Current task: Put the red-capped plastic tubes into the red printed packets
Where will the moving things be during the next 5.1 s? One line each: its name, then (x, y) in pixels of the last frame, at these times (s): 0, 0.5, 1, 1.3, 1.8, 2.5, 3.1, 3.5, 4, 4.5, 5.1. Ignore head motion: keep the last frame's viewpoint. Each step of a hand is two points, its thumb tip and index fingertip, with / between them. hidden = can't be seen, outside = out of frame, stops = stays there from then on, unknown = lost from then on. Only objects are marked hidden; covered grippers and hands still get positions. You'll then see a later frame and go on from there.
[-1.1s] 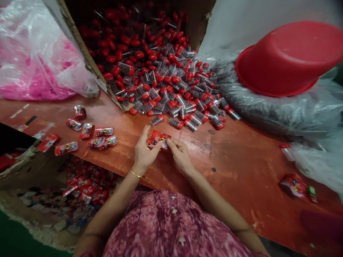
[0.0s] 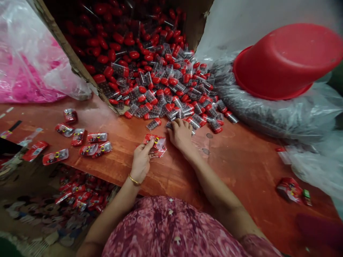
red printed packet: (157, 143) (166, 147) (166, 152) (169, 150) (169, 152) (173, 151) (163, 146) (157, 147) (120, 145) (93, 155) (93, 155)
red-capped plastic tube: (171, 126) (195, 149) (197, 149) (192, 150) (196, 167) (182, 163) (172, 157) (168, 156) (128, 147) hidden hidden
red-capped plastic tube: (189, 129) (189, 129) (189, 129) (189, 129) (189, 129) (189, 129) (189, 129) (189, 129) (189, 129) (186, 131) (185, 136)
left hand: (156, 140)/(154, 144) (169, 144)/(166, 148) (168, 150)/(165, 152) (169, 146)/(166, 149) (172, 149)/(169, 152) (181, 157)/(177, 155) (173, 149)/(174, 156) (170, 149)/(170, 151) (130, 143)/(135, 147) (153, 149)/(151, 145) (160, 148)/(161, 146)
right hand: (169, 129)/(170, 124) (193, 153)/(188, 151) (187, 152)/(183, 156) (191, 155)/(197, 149) (201, 167)/(193, 166) (187, 163)/(180, 163) (176, 156)/(172, 157) (170, 159)/(167, 157) (171, 146)/(175, 140) (185, 137)/(188, 129) (184, 142)/(187, 135)

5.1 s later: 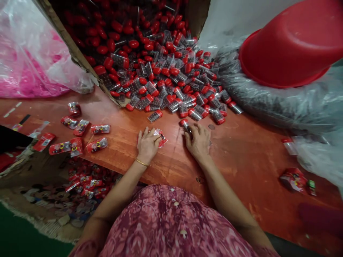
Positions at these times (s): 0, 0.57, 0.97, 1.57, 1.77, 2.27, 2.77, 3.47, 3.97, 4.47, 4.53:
red printed packet: (159, 137) (159, 133) (170, 138) (168, 134) (169, 133) (173, 140) (171, 147) (163, 136) stops
red-capped plastic tube: (186, 126) (186, 126) (186, 126) (185, 123) (185, 125) (185, 126) (185, 126) (186, 125) (184, 152) (178, 151) (178, 150)
right hand: (185, 133)/(188, 126) (165, 137)/(162, 140) (179, 132)/(181, 144) (183, 128)/(181, 131) (183, 127)/(191, 120) (179, 135)/(176, 138) (176, 143)/(175, 147) (181, 129)/(188, 123) (189, 149)/(183, 152) (183, 148)/(180, 152) (182, 148)/(179, 151)

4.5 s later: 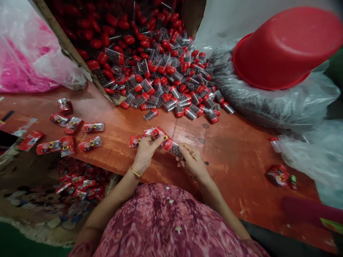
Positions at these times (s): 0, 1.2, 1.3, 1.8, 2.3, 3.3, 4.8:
red printed packet: (160, 136) (154, 129) (155, 128) (151, 130) (157, 128) (168, 135) (171, 141)
red-capped plastic tube: (173, 148) (161, 143) (162, 142) (162, 144) (166, 143) (178, 145) (190, 133)
left hand: (165, 136)/(163, 138) (160, 133)/(166, 139) (159, 133)/(165, 140) (161, 134)/(165, 136) (165, 134)/(168, 134) (168, 132)/(165, 142) (172, 142)/(171, 144)
right hand: (178, 146)/(174, 149) (167, 142)/(162, 146) (167, 142)/(162, 144) (164, 147)/(161, 144) (170, 142)/(165, 146) (180, 148)/(177, 147) (183, 132)/(186, 126)

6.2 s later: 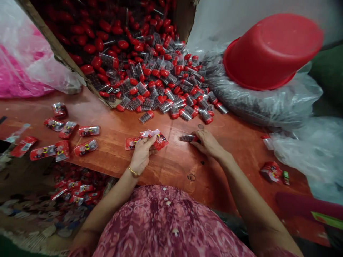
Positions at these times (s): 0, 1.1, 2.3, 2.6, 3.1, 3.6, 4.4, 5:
red printed packet: (157, 139) (162, 140) (132, 140) (91, 144) (87, 145) stops
red-capped plastic tube: (188, 138) (170, 149) (138, 143) hidden hidden hidden hidden hidden
red-capped plastic tube: (146, 116) (146, 116) (146, 116) (147, 120) (178, 134) (180, 134) (183, 132) (184, 140)
red printed packet: hidden hidden (145, 138) (145, 138) (149, 137) (151, 133) (158, 134) (159, 137)
left hand: (159, 134)/(157, 137) (161, 134)/(158, 142) (137, 142)/(136, 142) (97, 146)/(88, 142) (153, 139)/(152, 137) (153, 138)/(154, 133) (158, 132)/(155, 137) (158, 133)/(157, 138)
right hand: (191, 141)/(191, 137) (172, 153)/(171, 152) (146, 141)/(144, 135) (149, 122)/(146, 118) (175, 139)/(176, 133) (156, 135)/(155, 142) (174, 134)/(177, 133) (183, 144)/(184, 143)

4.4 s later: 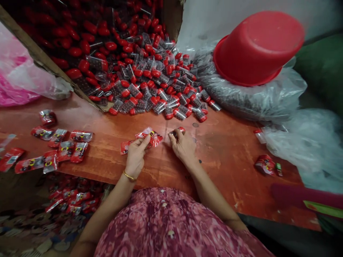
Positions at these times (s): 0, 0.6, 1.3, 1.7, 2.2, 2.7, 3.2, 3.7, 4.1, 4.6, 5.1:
red-capped plastic tube: (177, 133) (179, 141) (167, 151) (168, 145) (159, 145) (116, 150) hidden hidden hidden hidden hidden
red printed packet: (152, 137) (153, 140) (155, 143) (154, 133) (147, 135) (108, 145) (111, 146) (96, 150) stops
red printed packet: (126, 147) (126, 147) (126, 147) (126, 147) (126, 147) (126, 147) (126, 147) (126, 147) (130, 148) (132, 146) (136, 149)
red-capped plastic tube: hidden hidden hidden hidden hidden hidden (163, 119) (170, 137) stops
left hand: (152, 135)/(150, 140) (153, 136)/(151, 141) (156, 141)/(155, 143) (161, 144)/(159, 142) (157, 141)/(159, 146) (117, 147)/(122, 149) (119, 152)/(120, 155) (89, 152)/(84, 156) (130, 147)/(129, 144) (132, 145)/(133, 144) (141, 149)/(143, 144)
right hand: (169, 135)/(173, 134) (179, 144)/(179, 143) (170, 152)/(169, 152) (166, 147)/(165, 145) (160, 148)/(160, 145) (155, 125)/(159, 119) (165, 125)/(168, 116) (167, 141)/(166, 133) (170, 144)/(170, 134) (170, 144)/(170, 135) (142, 149)/(142, 152)

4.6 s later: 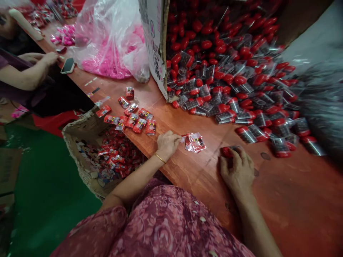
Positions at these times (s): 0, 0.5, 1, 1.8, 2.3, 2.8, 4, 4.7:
red printed packet: (184, 138) (194, 143) (195, 146) (203, 145) (201, 142) (202, 143) (203, 143) (194, 138)
red-capped plastic tube: (229, 152) (232, 151) (232, 151) (232, 151) (231, 149) (229, 164) (211, 156) (202, 154)
left hand: (182, 138)/(180, 138) (194, 146)/(196, 143) (194, 145)/(189, 150) (200, 146)/(195, 146) (197, 141)/(191, 143) (199, 143)/(195, 146) (210, 148)/(206, 148) (209, 144)/(208, 147)
right hand: (221, 157)/(227, 148) (198, 146)/(192, 149) (198, 145)/(194, 151) (207, 144)/(204, 145) (236, 155)/(233, 142) (225, 170)/(228, 157) (207, 160)/(210, 149) (206, 156)/(203, 156)

